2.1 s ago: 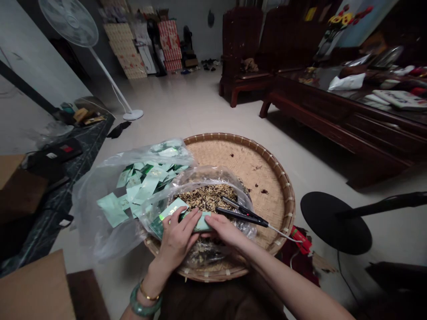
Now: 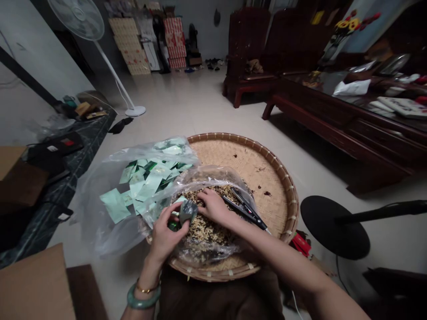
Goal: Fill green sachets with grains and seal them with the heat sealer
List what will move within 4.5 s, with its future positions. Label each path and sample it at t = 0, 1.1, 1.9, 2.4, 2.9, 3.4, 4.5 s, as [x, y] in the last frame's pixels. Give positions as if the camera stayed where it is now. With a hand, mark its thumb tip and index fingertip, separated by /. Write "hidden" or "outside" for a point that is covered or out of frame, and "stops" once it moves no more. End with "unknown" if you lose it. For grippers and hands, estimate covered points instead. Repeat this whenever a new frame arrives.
green sachet: [185, 213] [200, 213] [199, 214] [199, 216] [191, 216] [193, 216] [199, 216]
left hand: [185, 220]/[182, 204] [200, 217]/[202, 204] [202, 219]/[199, 200] [201, 219]/[203, 204] [190, 216]/[192, 205] [189, 215]/[193, 205] [194, 218]/[200, 210]
right hand: [197, 209]/[194, 203] [231, 181]/[222, 188] [226, 187]/[202, 187] [212, 217]/[208, 197] [217, 229]/[210, 225] [213, 226]/[208, 227] [210, 215]/[201, 195]

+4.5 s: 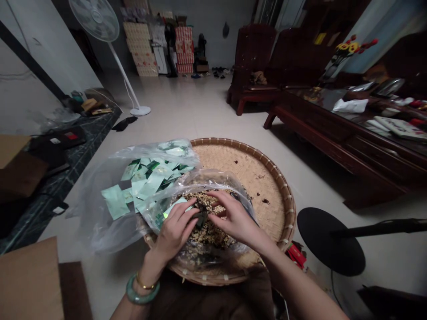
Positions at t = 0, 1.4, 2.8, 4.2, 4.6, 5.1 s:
green sachet: [199, 217] [198, 217] [209, 223] [212, 224] [214, 222] [210, 220]
left hand: [194, 219]/[200, 211] [192, 223]/[194, 221] [208, 239]/[211, 211] [210, 212]/[202, 207] [207, 224]/[207, 224] [204, 224]/[208, 223]
right hand: [211, 217]/[202, 196] [202, 226]/[202, 229] [213, 212]/[222, 226] [219, 216]/[224, 216] [221, 228]/[218, 220] [208, 230]/[208, 225]

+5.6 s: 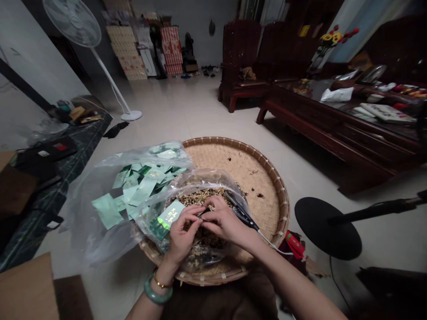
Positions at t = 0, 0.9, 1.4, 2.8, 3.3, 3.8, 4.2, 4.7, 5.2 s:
green sachet: [204, 215] [204, 227] [203, 218] [208, 231] [205, 235] [205, 233] [204, 234] [203, 233] [207, 238]
black handheld heat sealer: [243, 213] [243, 213] [243, 213] [243, 213] [243, 213] [235, 207] [236, 209] [236, 211] [227, 223]
left hand: [199, 219]/[199, 222] [195, 212]/[193, 214] [214, 233]/[208, 215] [208, 218]/[205, 218] [214, 228]/[212, 223] [213, 228]/[211, 223] [211, 227]/[210, 219] [212, 230]/[208, 222] [216, 235]/[214, 223]
right hand: [201, 224]/[199, 224] [207, 216]/[214, 212] [212, 210]/[217, 213] [209, 219]/[213, 216] [209, 220]/[211, 220] [230, 210]/[230, 197] [233, 216]/[232, 205] [238, 223]/[232, 206] [228, 233]/[222, 219]

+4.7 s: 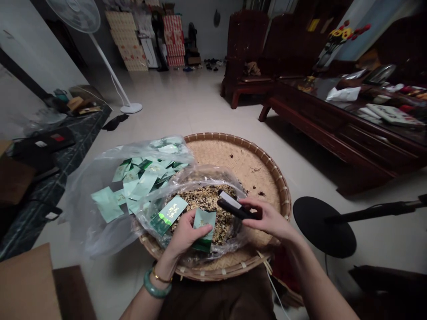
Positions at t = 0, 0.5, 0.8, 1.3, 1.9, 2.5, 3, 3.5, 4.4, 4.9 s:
green sachet: [204, 230] [208, 235] [207, 235] [207, 229] [205, 223] [208, 239] [128, 182] hidden hidden hidden
black handheld heat sealer: [240, 210] [232, 221] [230, 219] [229, 214] [240, 209] [246, 215] stops
left hand: [214, 227]/[209, 219] [218, 233]/[216, 220] [218, 232]/[216, 219] [218, 223]/[215, 214] [210, 207]/[209, 206] [207, 210]/[207, 218] [128, 194]/[132, 198] [170, 214]/[168, 206] [171, 218]/[171, 212] [170, 219]/[169, 215]
right hand: [240, 221]/[234, 204] [230, 230]/[224, 217] [229, 225]/[225, 216] [227, 220]/[222, 211] [241, 215]/[238, 204] [211, 210]/[212, 217] [229, 199]/[222, 199] [216, 214]/[212, 214] [196, 221]/[191, 222] [193, 212]/[187, 207]

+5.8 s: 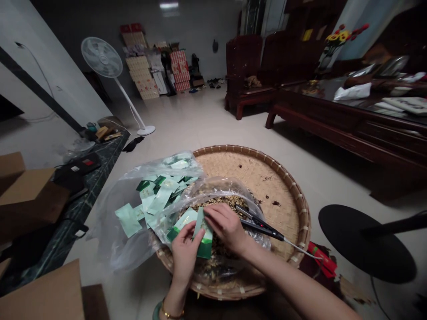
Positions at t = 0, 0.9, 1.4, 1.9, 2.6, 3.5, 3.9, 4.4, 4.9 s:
green sachet: [203, 233] [215, 244] [214, 247] [214, 247] [216, 251] stops
left hand: [202, 229]/[197, 222] [214, 237]/[210, 229] [214, 241]/[213, 236] [215, 241]/[213, 234] [218, 243]/[214, 233] stops
right hand: [209, 218]/[201, 206] [223, 228]/[214, 218] [223, 228]/[218, 216] [222, 228]/[215, 216] [221, 230]/[215, 216] [225, 231]/[217, 222] [225, 230]/[218, 221] [224, 228]/[218, 220] [222, 228]/[219, 227]

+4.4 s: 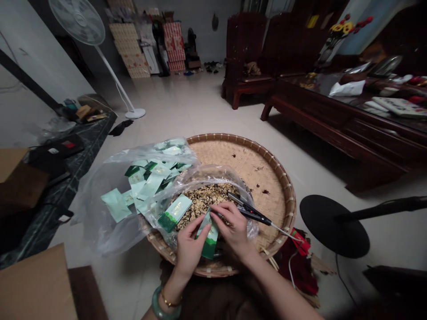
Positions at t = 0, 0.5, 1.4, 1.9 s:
green sachet: [209, 235] [208, 235] [207, 219] [203, 221]
left hand: [210, 225]/[207, 215] [209, 225]/[208, 216] [199, 219]/[200, 213] [196, 221]/[195, 209]
right hand: [216, 213]/[210, 206] [214, 214]/[211, 213] [212, 219]/[215, 220] [213, 213]/[208, 229]

